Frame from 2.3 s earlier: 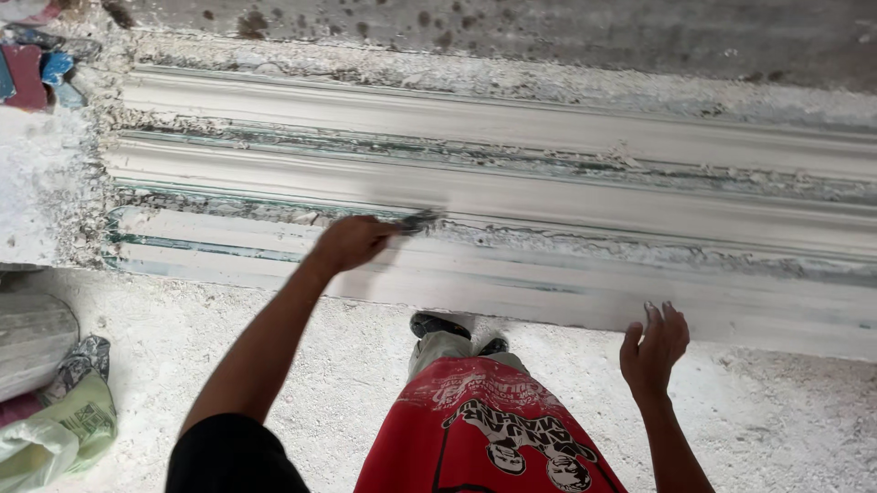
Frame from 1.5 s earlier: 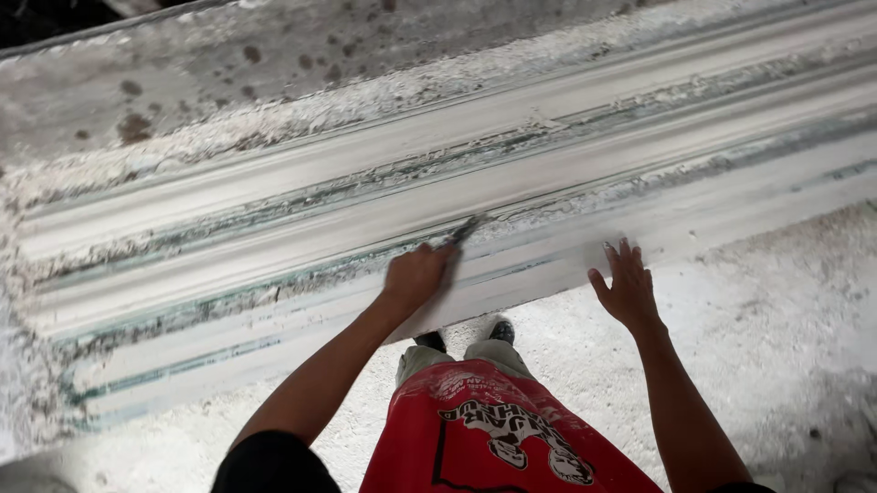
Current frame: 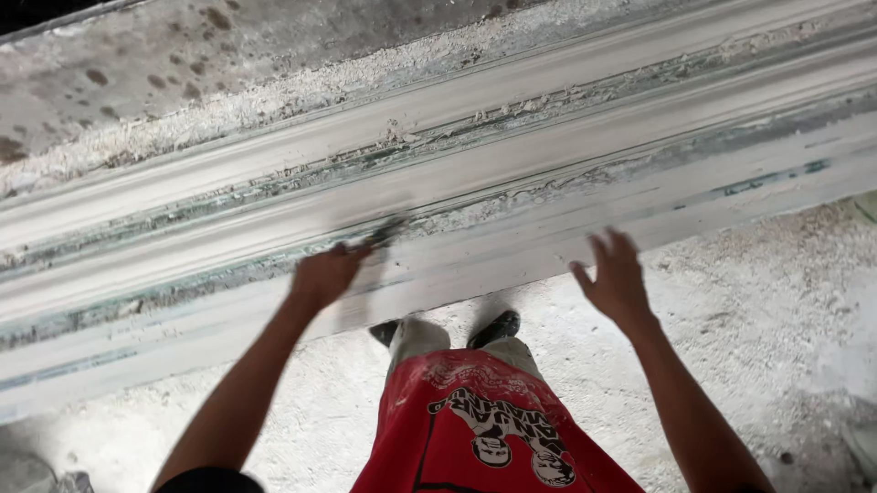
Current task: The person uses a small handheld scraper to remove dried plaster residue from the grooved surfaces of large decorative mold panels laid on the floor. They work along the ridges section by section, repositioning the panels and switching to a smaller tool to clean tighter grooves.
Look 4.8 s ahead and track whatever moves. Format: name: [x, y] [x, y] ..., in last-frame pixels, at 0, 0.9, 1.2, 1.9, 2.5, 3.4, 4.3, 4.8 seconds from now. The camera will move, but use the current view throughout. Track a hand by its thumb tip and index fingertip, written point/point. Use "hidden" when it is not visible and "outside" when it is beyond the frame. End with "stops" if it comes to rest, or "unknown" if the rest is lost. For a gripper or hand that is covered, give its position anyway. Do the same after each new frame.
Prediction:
scraper with purple and yellow handle: [373, 241] [506, 207] [538, 197] [648, 169] [662, 176] [719, 168] [802, 150] outside
left hand: [358, 262]/[373, 246] [499, 224]/[506, 215] [521, 220]/[537, 207] [629, 194]/[642, 180] [651, 200]/[656, 187] [708, 195]/[716, 181] [793, 172]/[798, 155] [872, 151]/[875, 133]
right hand: [571, 267]/[593, 234] [577, 253]/[622, 210] [579, 251]/[624, 210] [619, 252]/[630, 230] [703, 217]/[745, 192] [760, 219]/[761, 202] outside outside

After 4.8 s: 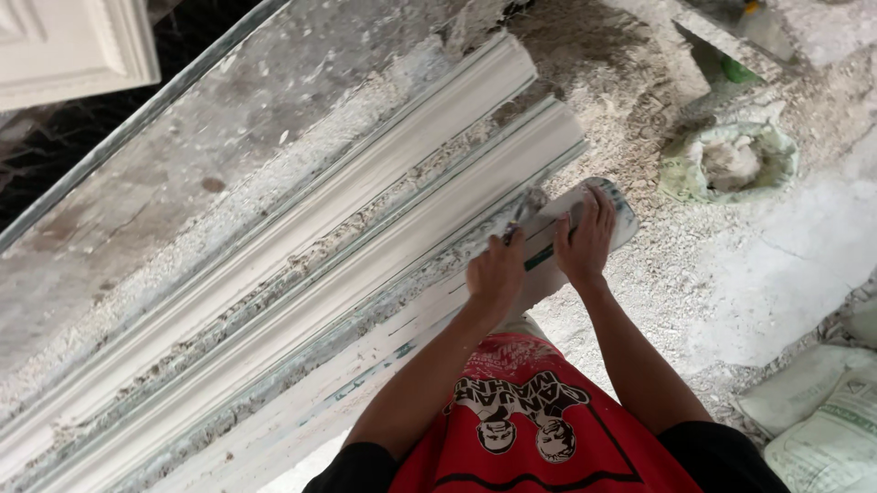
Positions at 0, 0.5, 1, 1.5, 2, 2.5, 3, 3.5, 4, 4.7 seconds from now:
scraper with purple and yellow handle: [513, 226] [531, 212] [535, 204] [485, 218] [322, 385] outside outside outside outside outside
left hand: [512, 258]/[516, 233] [538, 234]/[542, 215] [549, 227]/[548, 209] [481, 246]/[464, 210] [341, 396]/[314, 393] outside outside outside outside outside
right hand: [564, 214]/[584, 190] [572, 222]/[585, 194] [560, 220]/[579, 204] [580, 212]/[592, 185] [469, 221]/[469, 202] [242, 489]/[242, 484] outside outside outside outside

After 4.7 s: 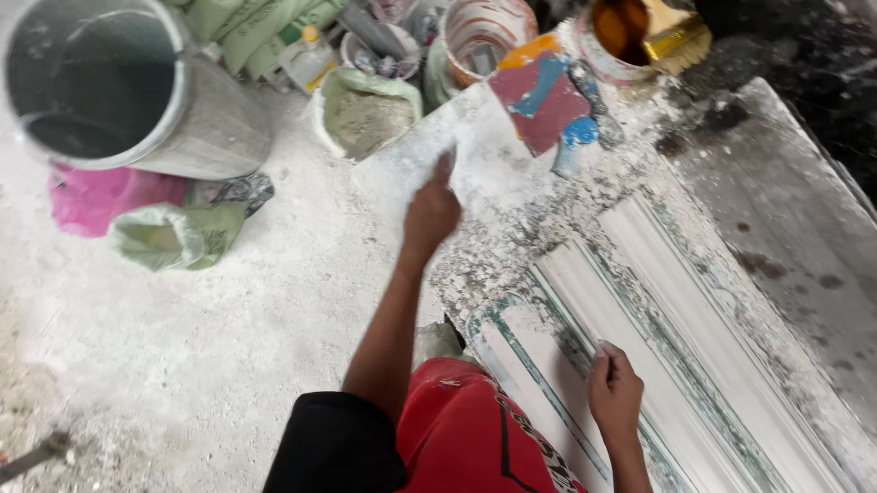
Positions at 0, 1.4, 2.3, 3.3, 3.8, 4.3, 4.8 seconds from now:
scraper with purple and yellow handle: [447, 164] [712, 329] [651, 266] [649, 267] [658, 259] [707, 332] [730, 383]
left hand: [449, 189]/[438, 160] [682, 323]/[681, 318] [639, 273]/[654, 261] [651, 253]/[658, 269] [657, 264]/[652, 251] [696, 331]/[695, 329] [718, 365]/[726, 368]
right hand: [599, 353]/[597, 347] [731, 357]/[719, 332] [702, 433]/[715, 426] outside outside outside [724, 488]/outside

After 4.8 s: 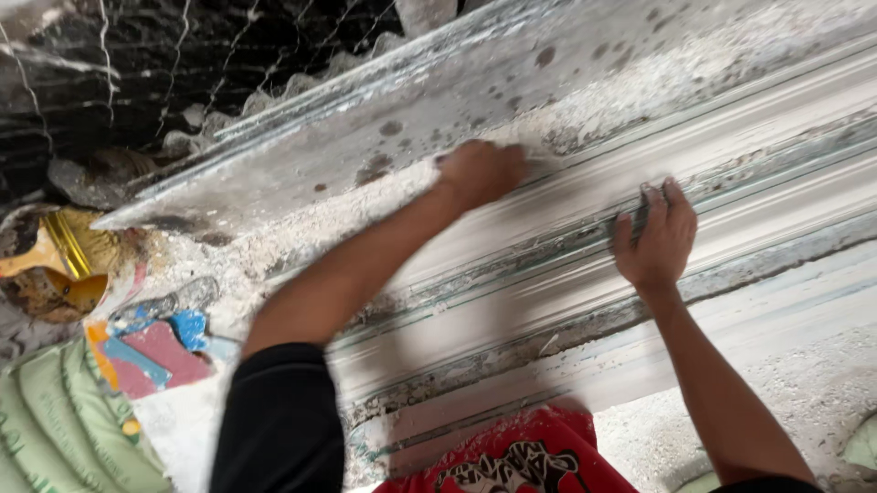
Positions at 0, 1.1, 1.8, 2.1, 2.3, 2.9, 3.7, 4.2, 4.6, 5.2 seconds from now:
scraper with purple and yellow handle: [518, 167] [553, 134] [633, 105] [523, 152] [679, 89] [721, 68] outside outside outside outside
left hand: [493, 178]/[504, 160] [554, 148]/[540, 124] [638, 121]/[623, 116] [517, 166]/[525, 149] [670, 106]/[679, 89] [719, 74]/[724, 55] [857, 25]/[850, 13] outside outside outside
right hand: [627, 213]/[649, 185] [620, 229]/[646, 184] [867, 122]/[876, 100] [867, 122]/outside [861, 125]/outside [840, 133]/[875, 100] outside outside outside outside

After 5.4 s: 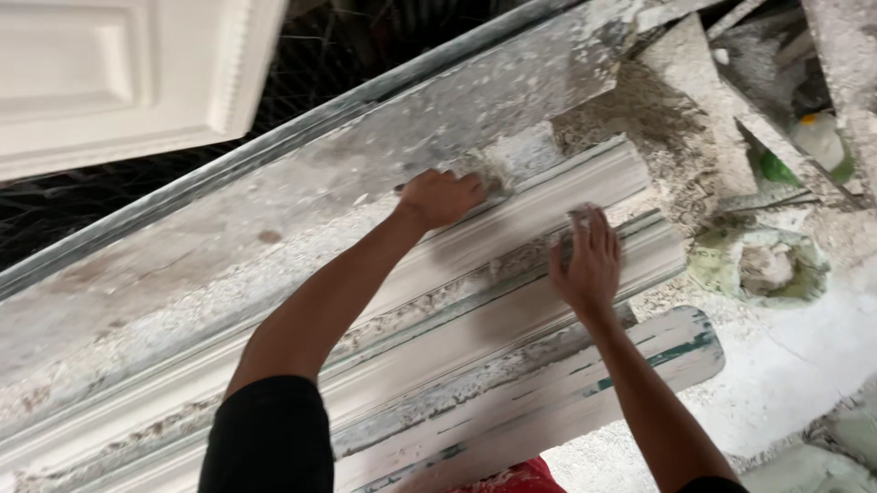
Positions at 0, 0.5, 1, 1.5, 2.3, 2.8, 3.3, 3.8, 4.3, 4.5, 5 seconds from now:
scraper with purple and yellow handle: [476, 182] [603, 124] [532, 154] [555, 130] [531, 140] [552, 128] [344, 377] outside outside outside outside
left hand: [467, 202]/[478, 190] [627, 119]/[621, 109] [538, 155]/[545, 157] [539, 153]/[552, 133] [522, 157]/[523, 153] [545, 121]/[542, 117] [349, 396]/[335, 379] outside outside outside outside
right hand: [558, 239]/[578, 210] [563, 247]/[573, 219] [566, 244]/[574, 217] [566, 240]/[576, 216] [567, 237]/[578, 210] [573, 232]/[580, 206] [575, 208]/[581, 180] [332, 401]/[326, 380] outside outside outside

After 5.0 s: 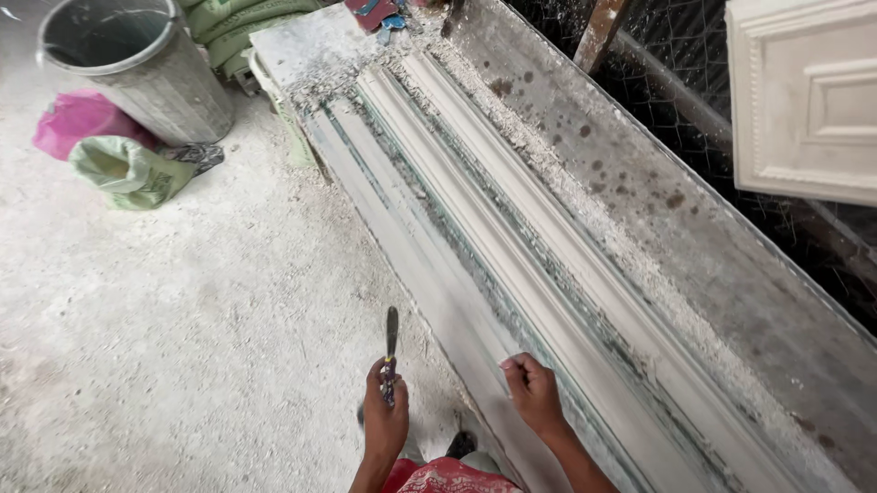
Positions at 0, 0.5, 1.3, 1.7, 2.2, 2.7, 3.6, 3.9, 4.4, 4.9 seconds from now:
scraper with purple and yellow handle: [391, 359] [415, 173] [431, 157] [395, 166] [406, 207] [407, 221] [405, 216] [385, 184] [377, 172] [373, 164]
left hand: [399, 382]/[386, 362] [419, 195]/[410, 177] [428, 175]/[424, 154] [395, 180]/[390, 159] [399, 207]/[402, 208] [394, 228]/[399, 197] [397, 216]/[397, 196] [378, 188]/[380, 172] [372, 177]/[372, 158] [367, 167]/[369, 148]
right hand: [507, 365]/[503, 369] [538, 258]/[556, 248] [541, 270]/[575, 270] [547, 265]/[581, 262] [406, 224]/[416, 219] [408, 241]/[418, 227] [402, 225]/[411, 224] [383, 192]/[396, 188] [374, 177]/[386, 172] [367, 163]/[377, 158]

